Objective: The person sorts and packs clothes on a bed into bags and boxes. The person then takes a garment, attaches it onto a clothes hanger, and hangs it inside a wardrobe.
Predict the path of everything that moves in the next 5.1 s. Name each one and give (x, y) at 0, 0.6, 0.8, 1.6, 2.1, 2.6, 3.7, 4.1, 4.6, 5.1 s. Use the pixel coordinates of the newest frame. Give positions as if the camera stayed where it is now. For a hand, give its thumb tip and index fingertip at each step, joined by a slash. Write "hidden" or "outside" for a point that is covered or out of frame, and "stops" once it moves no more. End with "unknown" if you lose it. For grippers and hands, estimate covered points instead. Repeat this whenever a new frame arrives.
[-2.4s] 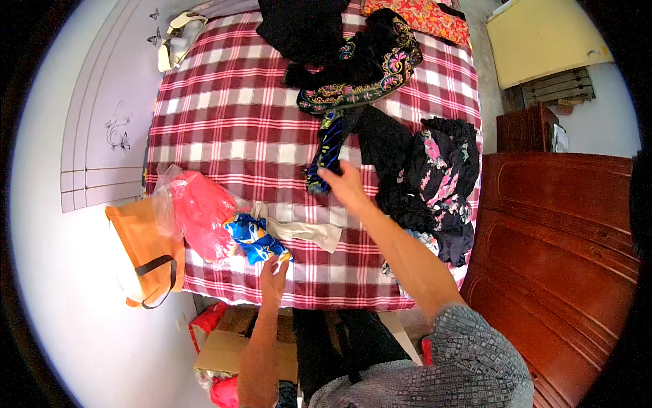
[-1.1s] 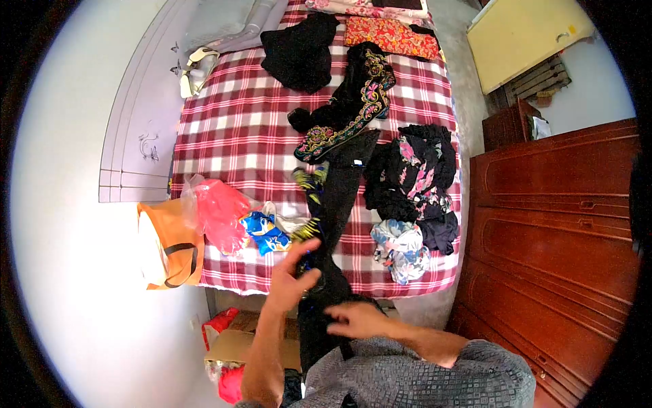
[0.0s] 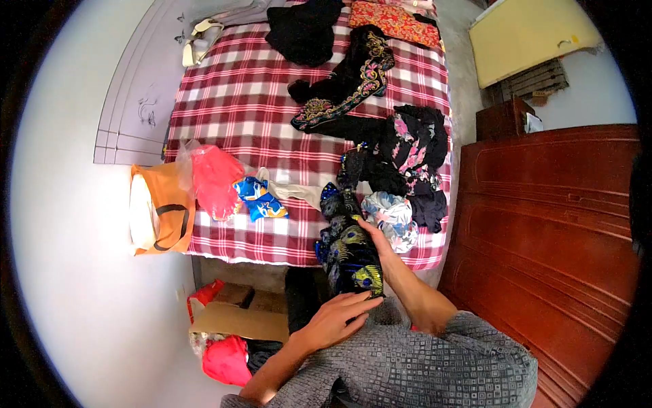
peacock-print dark garment: (348, 240) (350, 236) (364, 219) (376, 54) stops
black garment with pink flowers: (407, 158) (407, 158) (407, 158) (407, 158) (401, 152) (364, 175) (296, 117) stops
small plain black garment: (429, 210) (429, 210) (429, 210) (429, 210) (429, 210) (429, 210) (433, 161) (314, 182) (326, 197) hidden
black lace garment: hidden hidden hidden hidden hidden (415, 154) (415, 154) (415, 154) (402, 147) (474, 128)
left hand: (364, 318)/(380, 299) (358, 314)/(371, 296) (356, 308)/(366, 283) (333, 289)/(333, 263) (323, 271)/(320, 251) (338, 202)/(337, 202) (313, 177)/(307, 178) (312, 172)/(320, 174) (327, 181)/(331, 182) unknown
right hand: (360, 218)/(347, 224) (363, 222)/(356, 223) (398, 165)/(390, 160) (406, 132)/(419, 123) (365, 180)/(371, 177) (329, 245)/(333, 233) (429, 168)/(427, 167) (362, 199)/(362, 189) (389, 152)/(390, 152) (499, 109)/(500, 100)

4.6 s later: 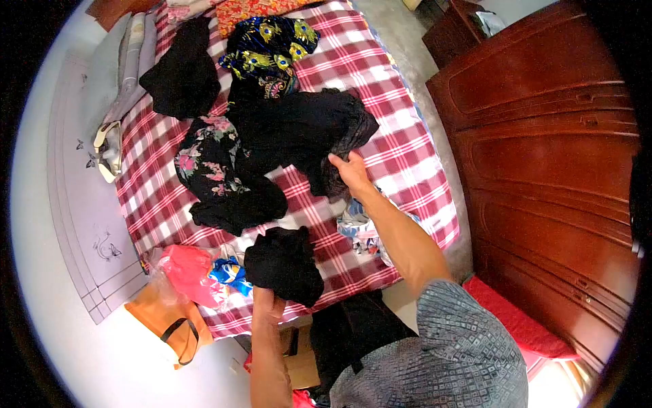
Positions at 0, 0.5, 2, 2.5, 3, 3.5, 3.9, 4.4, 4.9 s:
small plain black garment: (283, 265) hidden (321, 307) (355, 255) (328, 194) stops
black lace garment: (346, 143) (420, 82) (305, 72) stops
white and blue floral garment: (365, 228) (365, 228) (375, 44) (309, 120) stops
blue printed plastic packet: (230, 274) (230, 274) (230, 274) (230, 274) (236, 275) (264, 287) (279, 284) (316, 271) (316, 269)
off-white sock: (269, 250) (269, 250) (269, 250) (269, 250) (269, 250) (259, 253) (260, 259) (303, 243) (300, 241)
clear plastic bag of red clothes: (191, 274) (191, 274) (191, 274) (191, 274) (191, 274) (191, 274) (191, 274) (194, 272) (239, 289)
right hand: (334, 160)/(337, 156) (447, 37)/(440, 18) (366, 210)/(377, 154) (352, 265)/(351, 248) (289, 250)/(282, 226) (287, 265)/(285, 259) (290, 280)/(292, 276) (336, 271)/(339, 262) (332, 270)/(335, 262)

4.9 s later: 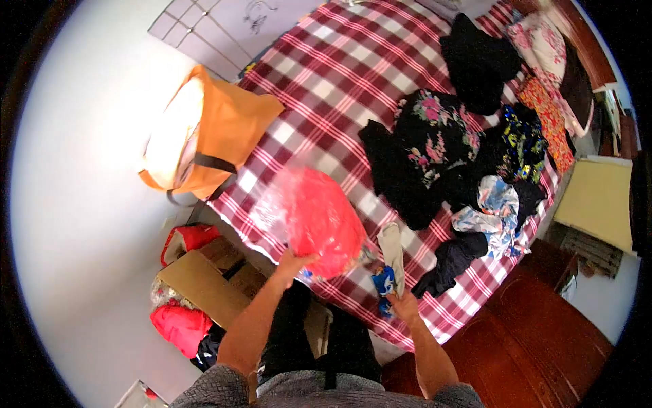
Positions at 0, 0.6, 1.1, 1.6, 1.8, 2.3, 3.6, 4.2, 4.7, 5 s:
blue printed plastic packet: (384, 286) (387, 286) hidden hidden hidden hidden (172, 327) (155, 357) (181, 359) (192, 358)
off-white sock: (392, 253) (393, 253) hidden hidden hidden hidden (191, 326) (153, 337) (172, 346) (165, 348)
clear plastic bag of red clothes: (319, 221) (327, 231) (353, 275) (251, 321) (216, 339) (163, 325) (185, 375) (193, 364) stops
left hand: (317, 253)/(307, 241) (323, 243)/(321, 238) (321, 315)/(313, 293) (262, 381)/(252, 356) (230, 397)/(210, 357) (160, 359)/(159, 344) (187, 402)/(184, 399) (169, 370)/(175, 356) (174, 361)/(174, 354) (181, 363)/(182, 355)
right hand: (387, 296)/(390, 292) (391, 295)/(393, 291) (383, 295)/(380, 291) (334, 291)/(322, 286) (311, 289)/(298, 282) (236, 285)/(229, 279) (177, 337)/(182, 336) (155, 365)/(158, 359) (166, 359)/(171, 352) (156, 357)/(158, 350)

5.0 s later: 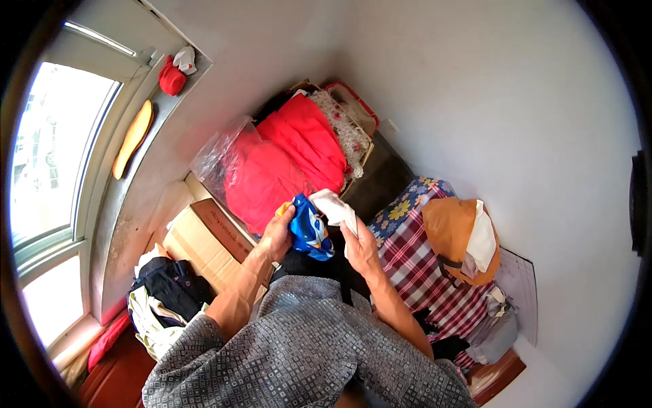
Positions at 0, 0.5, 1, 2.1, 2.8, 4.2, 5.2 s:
blue printed plastic packet: (308, 228) (311, 191) (308, 178) (318, 138) stops
off-white sock: (335, 209) (356, 177) (372, 170) (312, 151) stops
orange tote bag: (461, 240) (461, 240) (461, 240) (461, 240) (464, 242) (449, 218) (366, 105)
left hand: (293, 205)/(303, 206) (293, 178)/(307, 175) (291, 172)/(294, 163) (281, 169)/(283, 168) (428, 194)/(422, 194) (447, 170)/(448, 165) (321, 48)/(328, 48)
right hand: (344, 223)/(342, 210) (366, 193)/(357, 181) (374, 172)/(364, 164) (430, 271)/(430, 273) (492, 271)/(498, 278) (479, 263)/(477, 270) (402, 129)/(401, 137)

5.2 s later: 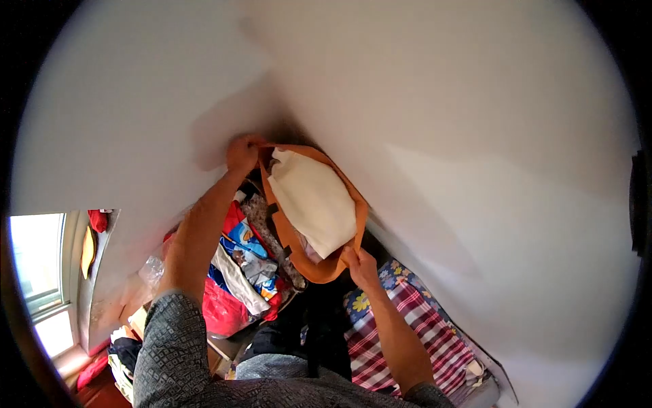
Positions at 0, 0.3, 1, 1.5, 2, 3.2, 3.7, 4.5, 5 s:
orange tote bag: (312, 209) (308, 202) (314, 202) (325, 196) (324, 182) (339, 159) stops
left hand: (251, 146)/(261, 142) (247, 156)/(255, 150) (264, 173)/(253, 169) (255, 167)/(255, 166) (312, 197)/(302, 178) (197, 377)/(178, 381) (196, 372)/(175, 376) (198, 379)/(179, 382) outside
right hand: (347, 247)/(349, 251) (330, 237)/(337, 248) (362, 227)/(351, 231) (344, 214)/(333, 217) (342, 214)/(330, 220) (356, 256)/(363, 256) (232, 334)/(236, 330) (165, 351)/(149, 343) (165, 349)/(150, 338)

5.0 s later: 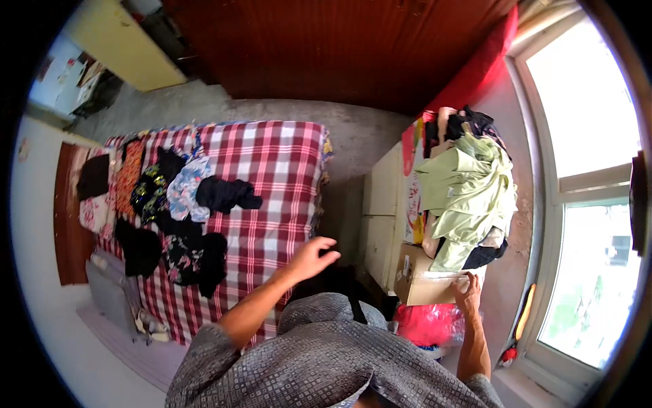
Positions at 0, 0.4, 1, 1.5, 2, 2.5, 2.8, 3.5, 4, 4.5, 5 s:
left hand: (338, 255)/(334, 243) (300, 121)/(308, 95) unknown
right hand: (454, 286)/(469, 274) (456, 284)/(470, 273) (598, 186)/(597, 172) (540, 5)/outside outside outside outside (196, 5)/(189, 6) (173, 48)/(170, 51) (151, 108)/(149, 112) (134, 179)/(130, 181)

